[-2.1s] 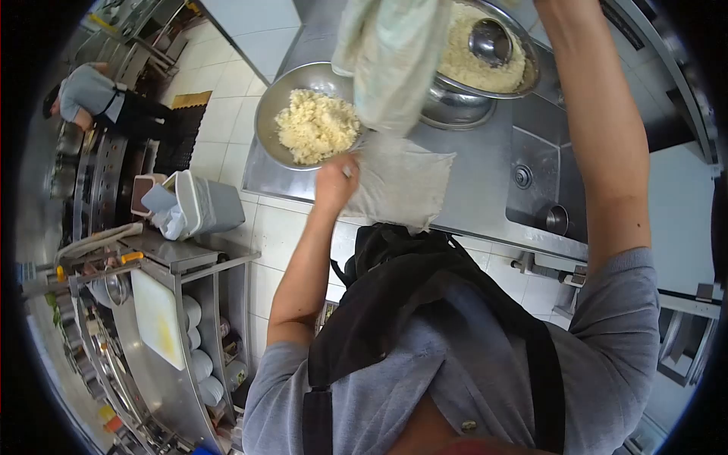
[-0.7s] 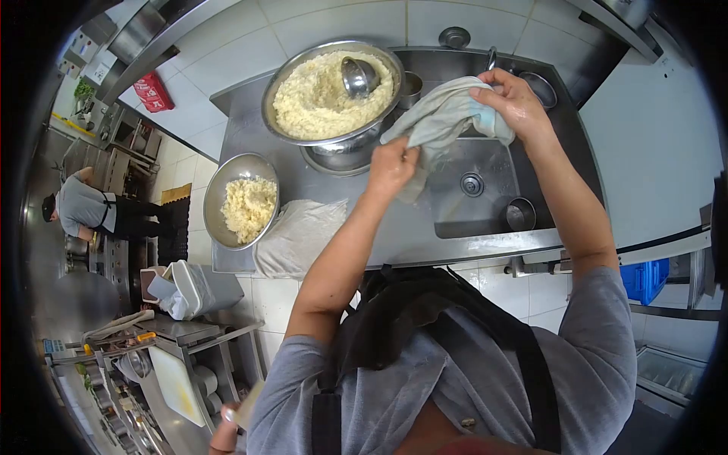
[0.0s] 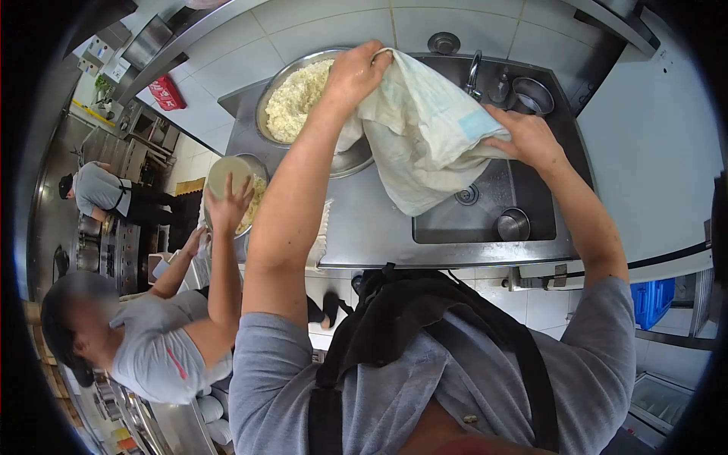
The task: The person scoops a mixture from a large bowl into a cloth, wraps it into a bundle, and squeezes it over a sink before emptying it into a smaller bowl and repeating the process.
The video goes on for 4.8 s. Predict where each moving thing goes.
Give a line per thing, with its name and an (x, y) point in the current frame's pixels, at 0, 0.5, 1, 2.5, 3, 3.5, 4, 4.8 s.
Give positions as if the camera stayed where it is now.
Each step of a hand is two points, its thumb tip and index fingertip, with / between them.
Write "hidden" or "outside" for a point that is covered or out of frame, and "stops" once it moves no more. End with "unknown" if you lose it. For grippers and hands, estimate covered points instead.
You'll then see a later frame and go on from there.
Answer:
white straining cloth with blue print: (423, 131) (476, 136) (442, 143) (368, 230) (373, 228) (379, 225) (370, 214) (367, 219)
left hand: (389, 55)/(380, 52) (443, 120)/(435, 98) (406, 89)/(408, 85) (327, 289)/(332, 285) (324, 288)/(326, 276) (332, 204)/(324, 196) (306, 191)/(304, 192) (345, 349)/(338, 344)
right hand: (489, 150)/(489, 114) (469, 99)/(473, 96) (478, 144)/(494, 126) (424, 260)/(428, 257) (435, 271)/(437, 270) (409, 187)/(419, 183) (402, 153)/(406, 152) (390, 220)/(390, 209)

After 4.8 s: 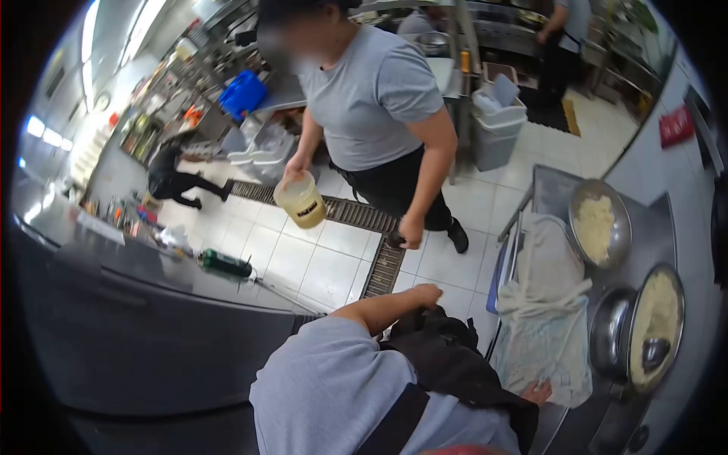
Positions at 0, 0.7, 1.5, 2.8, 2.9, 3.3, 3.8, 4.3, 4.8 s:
small steel scoop bowl: (654, 354) (654, 354) (654, 354) (664, 339) (660, 342) (648, 348) (654, 353) (642, 392) (567, 369)
left hand: (433, 305)/(438, 298) (420, 279)/(425, 275) (530, 325)/(540, 318) (638, 295)/(634, 286) (638, 295)/(634, 286) (638, 292)/(635, 283) (644, 292)/(641, 287) (639, 291)/(632, 291) (585, 300)/(587, 297)
right hand: (540, 380)/(548, 380) (513, 409)/(512, 411) (575, 426)/(573, 427) (663, 355)/(673, 338) (661, 354)/(671, 339) (655, 346)/(656, 342) (658, 363)/(661, 357) (638, 408)/(643, 403) (568, 388)/(584, 382)

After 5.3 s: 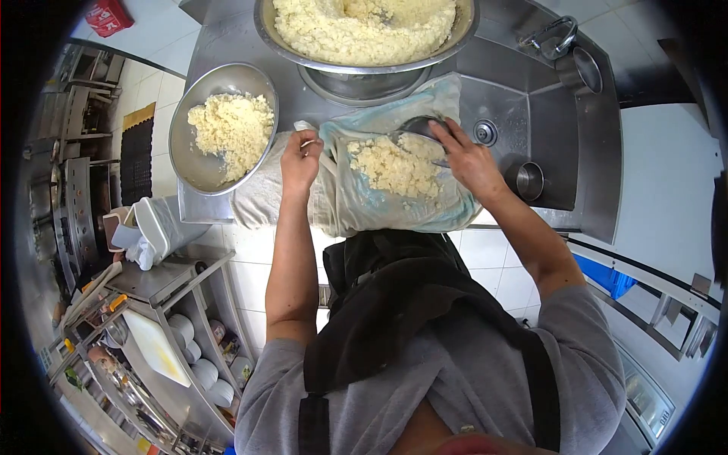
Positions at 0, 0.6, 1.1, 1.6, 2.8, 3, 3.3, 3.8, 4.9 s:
white straining cloth with blue print: (389, 168) (389, 168) (389, 168) (389, 168) (389, 168) (389, 168) (389, 168) (389, 168) (432, 160)
small steel scoop bowl: (423, 139) (469, 51) outside outside (399, 132) (404, 131) (458, 26) (385, 4) (385, 4)
left hand: (317, 142)/(313, 135) (294, 54)/(290, 56) (305, 50)/(284, 51) (303, 46)/(285, 44) (309, 155)/(302, 143) (300, 158)/(293, 146) (289, 147)/(283, 136) (284, 150)/(279, 142) (428, 100)/(429, 87)
right hand: (455, 152)/(435, 122) (511, 81)/(513, 31) outside outside (435, 157)/(403, 140) (440, 152)/(410, 136) (498, 55)/(508, 18) (511, 55)/(510, 50) (499, 190)/(502, 185)

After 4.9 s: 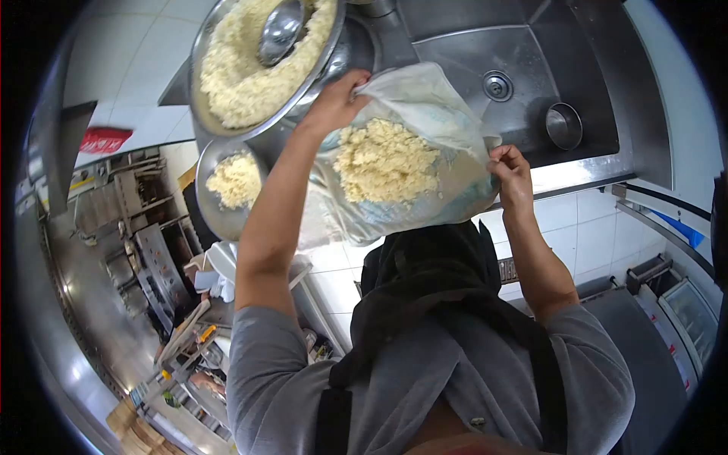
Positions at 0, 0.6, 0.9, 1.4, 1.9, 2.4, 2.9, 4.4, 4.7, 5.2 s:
white straining cloth with blue print: (404, 157) (367, 193) (369, 194) (397, 204) (397, 197) (403, 172) (398, 153) (428, 147) (429, 128) (430, 137)
left hand: (366, 100)/(363, 85) (292, 172)/(300, 161) (307, 175)/(314, 159) (322, 209)/(332, 195) (329, 209)/(333, 198) (344, 168)/(331, 158) (354, 138)/(350, 153) (392, 143)/(391, 138) (398, 146)/(396, 121) (403, 115)/(393, 116)
right hand: (490, 164)/(493, 157) (384, 259)/(376, 242) (370, 249)/(364, 236) (451, 232)/(448, 226) (449, 235)/(445, 222) (464, 162)/(466, 151) (439, 174)/(444, 123) (468, 140)/(455, 119) (470, 124)/(449, 102) (462, 125)/(442, 105)

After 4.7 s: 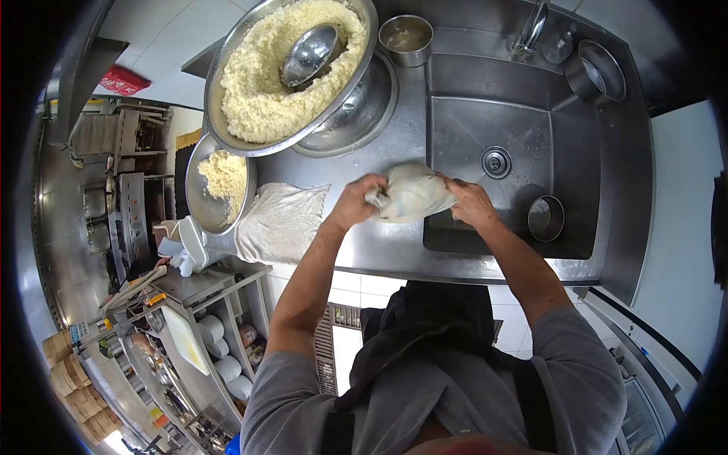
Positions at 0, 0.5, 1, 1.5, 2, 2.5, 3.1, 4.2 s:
white straining cloth with blue print: (412, 193) (410, 200) (415, 189) (423, 201) (426, 172) (410, 193) (417, 195) (419, 191)
left hand: (376, 202)/(382, 180) (392, 173)/(385, 169) (409, 199)/(399, 186) (409, 180)/(402, 177) (414, 145)/(409, 140) (406, 207)/(399, 206) (404, 173)/(396, 179) (413, 204)/(404, 206)
right hand: (451, 201)/(439, 175) (442, 201)/(430, 178) (438, 188)/(436, 177) (443, 195)/(442, 187) (451, 162)/(446, 152) (453, 197)/(446, 184) (439, 200)/(438, 192) (454, 198)/(451, 189)

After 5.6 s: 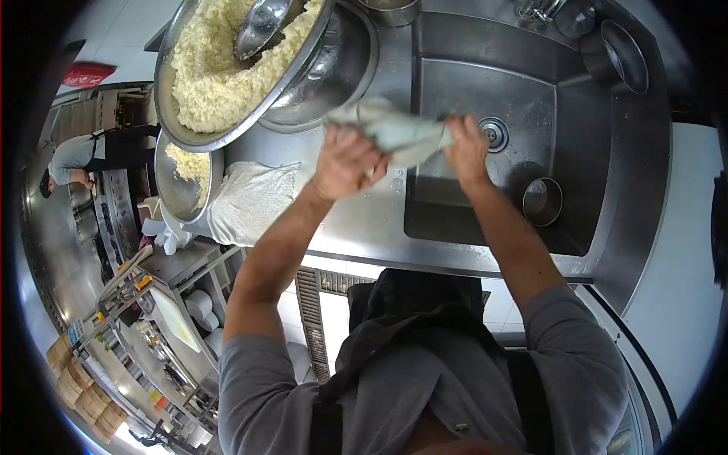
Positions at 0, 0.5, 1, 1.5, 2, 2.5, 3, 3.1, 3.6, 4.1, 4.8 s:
white straining cloth with blue print: (396, 134) (407, 165) (419, 130) (408, 165) (157, 163) (158, 146) (139, 146) (144, 154) (134, 154) (189, 157) (189, 157)
plain off-white rag: (253, 202) (253, 202) (253, 202) (253, 202) (253, 202) (253, 202) (253, 202) (253, 202) (253, 202) (253, 202) (344, 183)
left hand: (382, 155)/(371, 160) (383, 155)/(369, 161) (398, 100)/(392, 99) (303, 185)/(310, 176) (136, 209)/(145, 195) (144, 225)/(148, 205) (96, 203)/(99, 195) (92, 214)/(92, 199) (90, 193)/(89, 181) (191, 237)/(189, 232) (345, 184)/(331, 151)
right hand: (451, 137)/(447, 126) (429, 168)/(429, 158) (436, 129)/(438, 121) (431, 205)/(431, 167) (103, 221)/(92, 205) (94, 187)/(85, 177) (66, 195)/(55, 187) (72, 195)/(63, 185) (75, 199)/(64, 188) (178, 184)/(165, 169) (366, 225)/(357, 208)

